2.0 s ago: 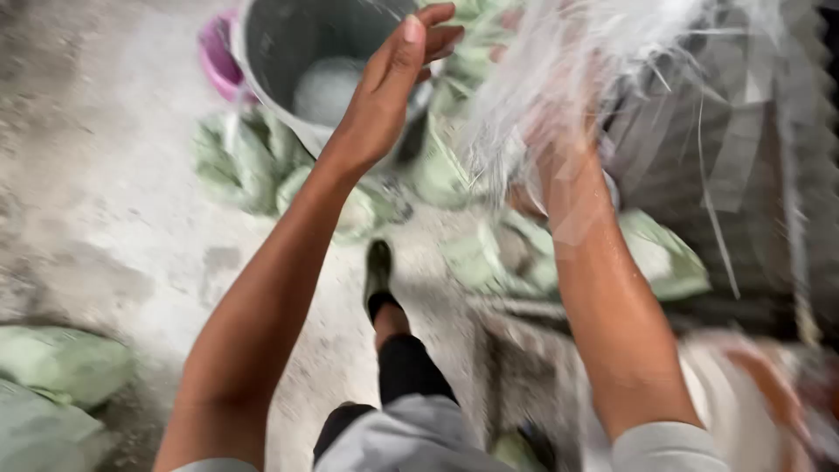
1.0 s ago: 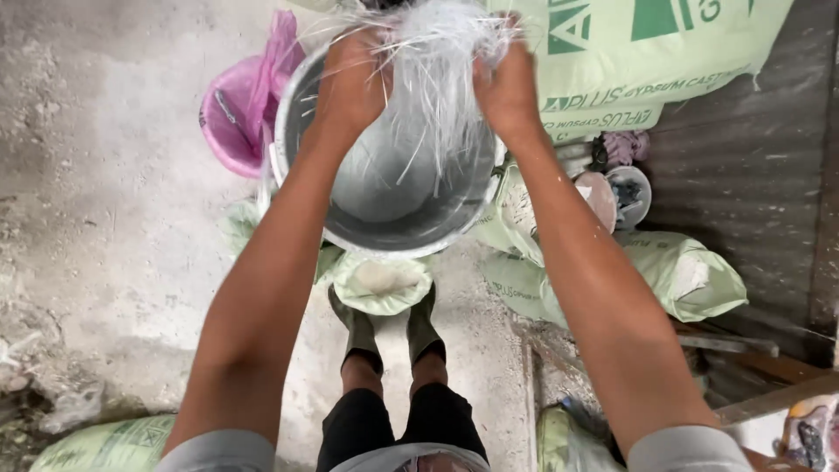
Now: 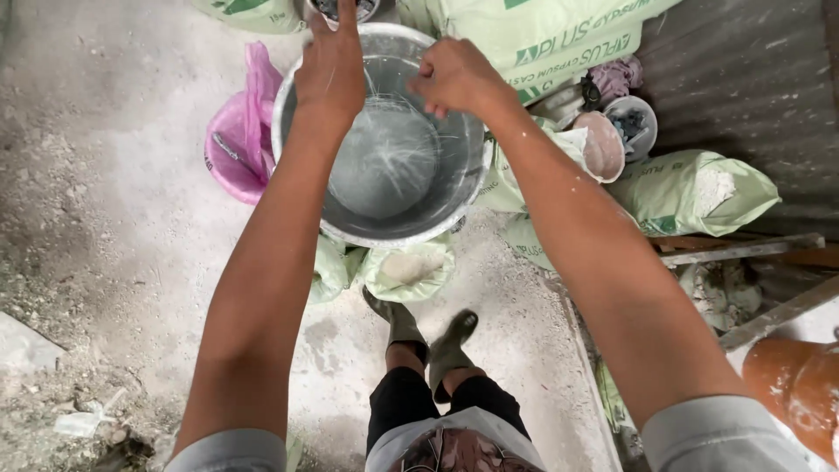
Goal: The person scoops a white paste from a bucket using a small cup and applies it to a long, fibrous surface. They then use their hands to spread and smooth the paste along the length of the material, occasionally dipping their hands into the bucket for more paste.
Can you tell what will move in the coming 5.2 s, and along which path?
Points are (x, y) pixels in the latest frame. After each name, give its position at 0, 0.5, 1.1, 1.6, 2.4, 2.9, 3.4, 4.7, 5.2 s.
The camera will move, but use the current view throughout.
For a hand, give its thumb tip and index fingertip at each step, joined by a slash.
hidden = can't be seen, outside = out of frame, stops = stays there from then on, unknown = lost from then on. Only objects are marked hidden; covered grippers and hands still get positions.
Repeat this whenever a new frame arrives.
small white plaster-coated cup: hidden hidden hidden (751, 267) outside (797, 234) (722, 249) outside outside
left hand: (339, 63)/outside (433, 112)/(441, 94) (633, 322)/(630, 291) (748, 290)/(703, 272) outside (775, 259)/(810, 247) (739, 248)/(719, 230) outside outside
right hand: (413, 103)/(413, 72) (475, 102)/(437, 79) (661, 365)/(641, 336) outside outside outside outside outside outside

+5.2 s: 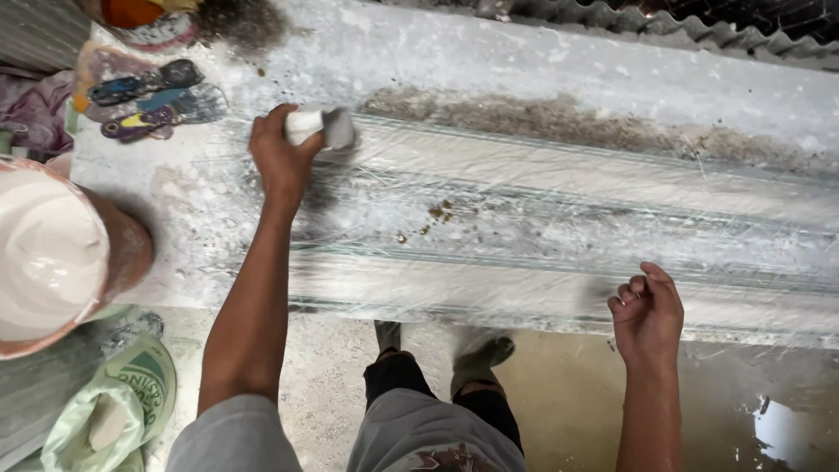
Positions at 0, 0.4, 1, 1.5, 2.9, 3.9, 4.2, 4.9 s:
small white plaster-coated cup: (323, 127) (529, 143) (813, 235) outside outside outside outside outside
left hand: (318, 137)/(294, 107) (523, 159)/(511, 131) (804, 247)/(813, 225) outside outside outside outside outside
right hand: (652, 277)/(647, 268) (819, 358)/(816, 348) outside outside outside outside (826, 450)/(806, 447) (458, 388)/(438, 376)

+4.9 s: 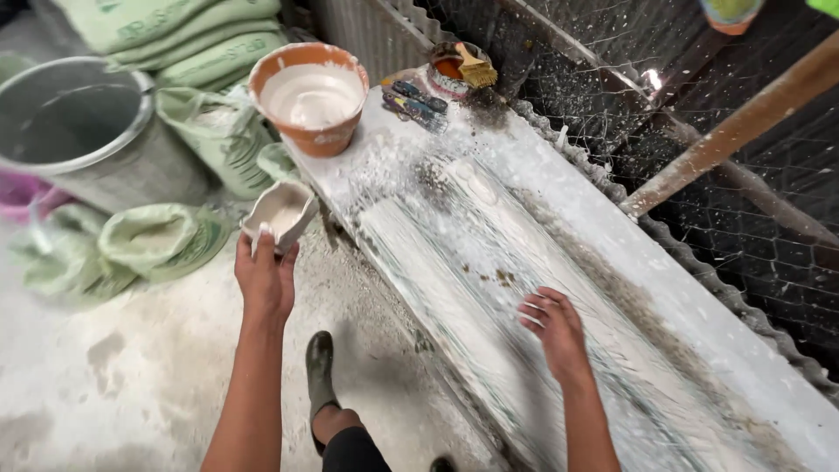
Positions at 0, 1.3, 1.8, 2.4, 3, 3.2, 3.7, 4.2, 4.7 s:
small white plaster-coated cup: (281, 215) (371, 96) (394, 86) (398, 171) (449, 218) (493, 285) outside outside outside
left hand: (264, 232)/(257, 220) (352, 98)/(357, 96) (371, 84)/(376, 78) (388, 167)/(390, 154) (438, 221)/(446, 198) (481, 285)/(492, 260) outside outside outside
right hand: (544, 299)/(536, 289) (531, 313)/(532, 307) (551, 404)/(555, 398) (525, 454)/(528, 446) outside outside outside outside outside

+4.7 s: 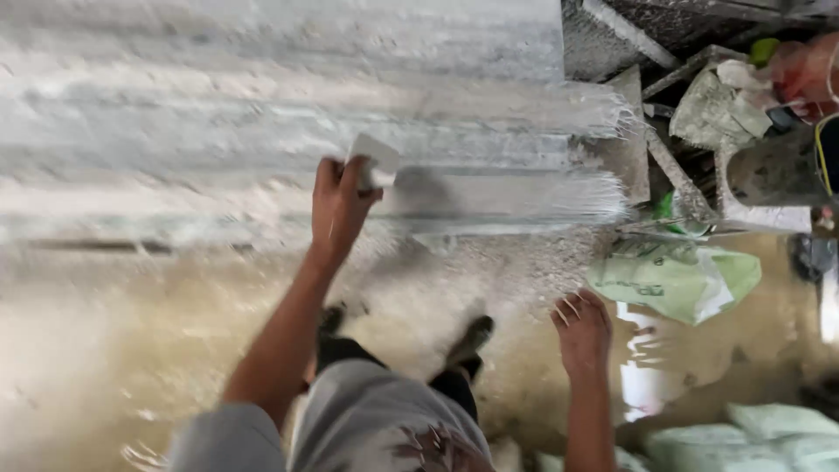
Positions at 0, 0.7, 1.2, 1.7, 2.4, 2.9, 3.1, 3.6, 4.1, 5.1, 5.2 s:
small white plaster-coated cup: (374, 160) (492, 159) (502, 146) (387, 211) outside outside outside outside outside hidden hidden
left hand: (377, 190)/(359, 156) (499, 188)/(499, 161) (520, 176)/(512, 150) (401, 213)/(370, 193) (1, 349)/outside outside outside outside outside outside outside
right hand: (585, 303)/(583, 294) (615, 262)/(611, 256) (607, 242)/(604, 237) (572, 210)/(568, 201) (226, 281)/(216, 272) outside outside outside outside outside outside

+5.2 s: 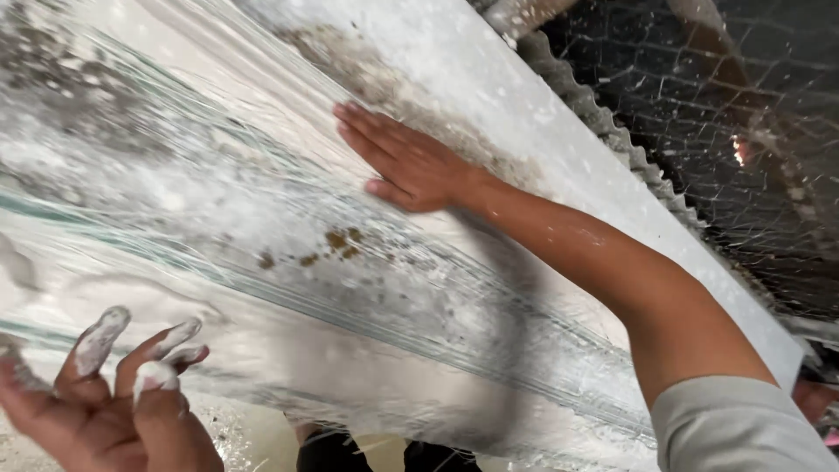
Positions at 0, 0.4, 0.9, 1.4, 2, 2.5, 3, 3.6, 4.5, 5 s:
left hand: (149, 375)/(18, 360) outside outside outside outside outside outside outside outside outside
right hand: (364, 185)/(338, 125) (563, 316)/(537, 273) (702, 392)/(679, 361) (739, 416)/(722, 388) (771, 427)/(752, 406) (782, 436)/(765, 410) (770, 435)/(773, 421) (753, 427)/(750, 411) (735, 401)/(743, 379) (685, 391)/(689, 362)

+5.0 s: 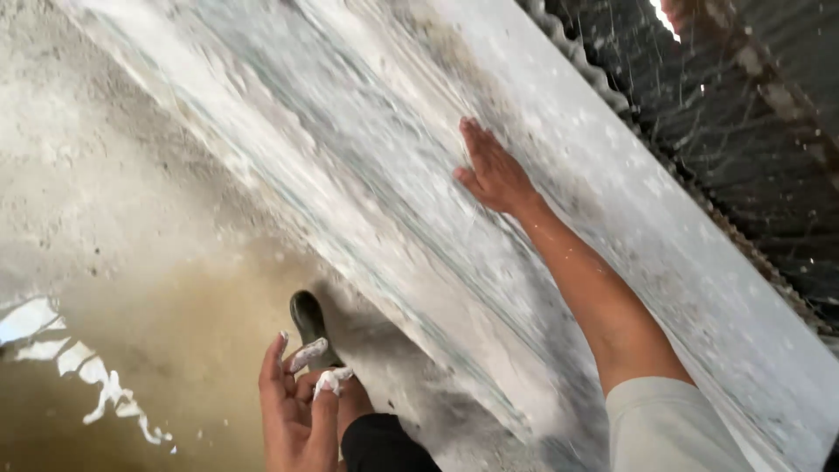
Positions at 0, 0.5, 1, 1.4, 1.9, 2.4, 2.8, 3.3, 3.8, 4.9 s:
left hand: (329, 386)/(281, 340) (181, 128)/(137, 79) outside outside outside outside outside outside outside outside
right hand: (458, 169)/(467, 123) outside outside outside outside outside outside outside outside (518, 388)/(509, 346)

